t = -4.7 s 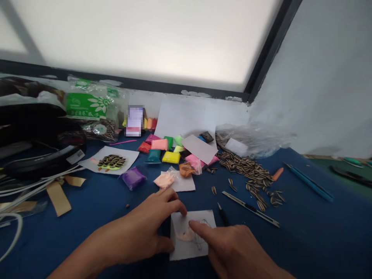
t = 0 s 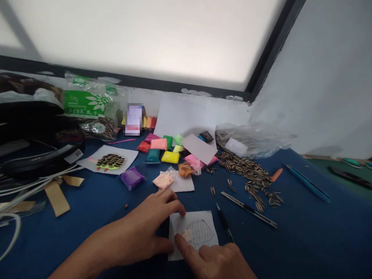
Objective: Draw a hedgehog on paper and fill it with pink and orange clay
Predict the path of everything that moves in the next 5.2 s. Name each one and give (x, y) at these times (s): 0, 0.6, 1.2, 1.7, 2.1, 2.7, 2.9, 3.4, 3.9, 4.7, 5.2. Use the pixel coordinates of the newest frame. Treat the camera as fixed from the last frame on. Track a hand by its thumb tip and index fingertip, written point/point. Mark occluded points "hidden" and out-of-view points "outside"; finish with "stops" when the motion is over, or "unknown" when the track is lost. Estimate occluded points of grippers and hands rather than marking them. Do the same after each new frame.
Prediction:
right hand: (188, 257)/(177, 237) (181, 252)/(176, 235) (186, 250)/(178, 232) (184, 258)/(177, 237) (198, 250)/(185, 234) (191, 256)/(181, 236) (196, 250)/(185, 235) (194, 257)/(182, 237) (197, 253)/(180, 234) (200, 253)/(185, 232) (204, 257)/(185, 234)

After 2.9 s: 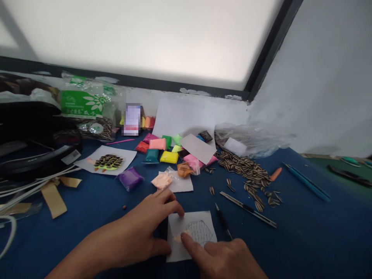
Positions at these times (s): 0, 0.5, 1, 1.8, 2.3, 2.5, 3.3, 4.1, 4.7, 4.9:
left hand: (162, 247)/(184, 221) (161, 247)/(184, 221) (161, 246)/(184, 221) (162, 247)/(184, 222) (161, 247)/(184, 221) (161, 247)/(183, 222) (161, 248)/(183, 221) (171, 215)/(175, 220) (170, 240)/(182, 217) (172, 241)/(190, 219)
right hand: (194, 251)/(184, 235) (193, 258)/(181, 237) (196, 253)/(179, 235) (199, 253)/(184, 233) (203, 258)/(184, 234) (195, 258)/(183, 234) (199, 256)/(184, 234) (200, 219)/(203, 231) (206, 260)/(185, 230) (206, 263)/(185, 230)

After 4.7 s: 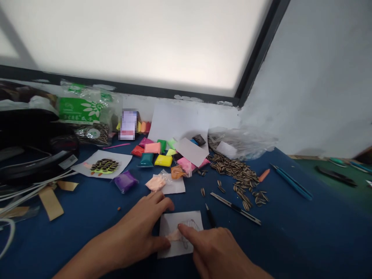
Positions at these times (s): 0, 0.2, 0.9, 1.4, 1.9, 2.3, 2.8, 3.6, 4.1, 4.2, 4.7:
left hand: (162, 238)/(174, 216) (164, 239)/(181, 218) (161, 243)/(182, 219) (160, 244)/(183, 219) (161, 243)/(183, 219) (160, 243)/(183, 219) (158, 244)/(181, 217) stops
right hand: (195, 255)/(177, 229) (195, 258)/(177, 229) (202, 255)/(180, 228) (192, 261)/(177, 239) (187, 258)/(174, 238) (189, 259)/(173, 240) (187, 231)/(190, 240) (179, 232)/(183, 246) (176, 235)/(181, 246) (178, 235)/(181, 246) (184, 232)/(178, 240)

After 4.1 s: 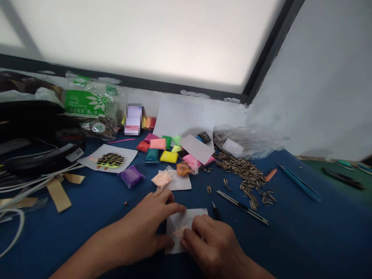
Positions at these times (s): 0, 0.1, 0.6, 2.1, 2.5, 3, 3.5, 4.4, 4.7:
left hand: (163, 240)/(186, 214) (163, 240)/(186, 214) (163, 239)/(187, 215) (166, 238)/(187, 213) (166, 239)/(188, 213) (166, 239)/(189, 215) (164, 241)/(189, 214) (164, 243)/(191, 215) (167, 251)/(187, 214)
right hand: (185, 233)/(189, 243) (187, 233)/(188, 243) (192, 230)/(185, 237) (196, 242)/(186, 240) (197, 240)/(183, 235) (200, 245)/(183, 237) (207, 251)/(186, 237) (207, 235)/(196, 235) (197, 214)/(198, 218)

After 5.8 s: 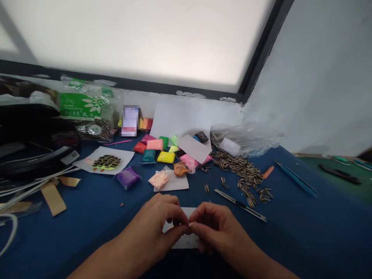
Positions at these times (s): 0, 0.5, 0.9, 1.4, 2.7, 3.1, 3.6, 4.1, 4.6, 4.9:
left hand: (189, 223)/(186, 234) (184, 223)/(183, 230) (182, 222)/(184, 229) (174, 222)/(181, 227) (159, 236)/(175, 217) (159, 233)/(175, 216) (160, 234)/(175, 216) (160, 234)/(174, 218) stops
right hand: (184, 223)/(189, 226) (183, 226)/(188, 229) (190, 222)/(189, 221) (191, 226)/(190, 234) (181, 225)/(178, 236) (188, 238)/(174, 235) (190, 241)/(173, 234) (186, 231)/(179, 238) (182, 225)/(179, 238) (181, 226)/(178, 238)

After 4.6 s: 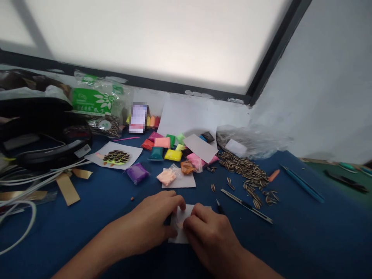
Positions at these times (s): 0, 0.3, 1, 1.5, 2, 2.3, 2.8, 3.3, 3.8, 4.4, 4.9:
right hand: (191, 222)/(187, 234) (190, 223)/(186, 235) (195, 231)/(189, 234) (187, 224)/(184, 234) (197, 238)/(180, 228) (202, 235)/(183, 228) (193, 236)/(182, 231) (202, 235)/(184, 229) (193, 235)/(184, 231) stops

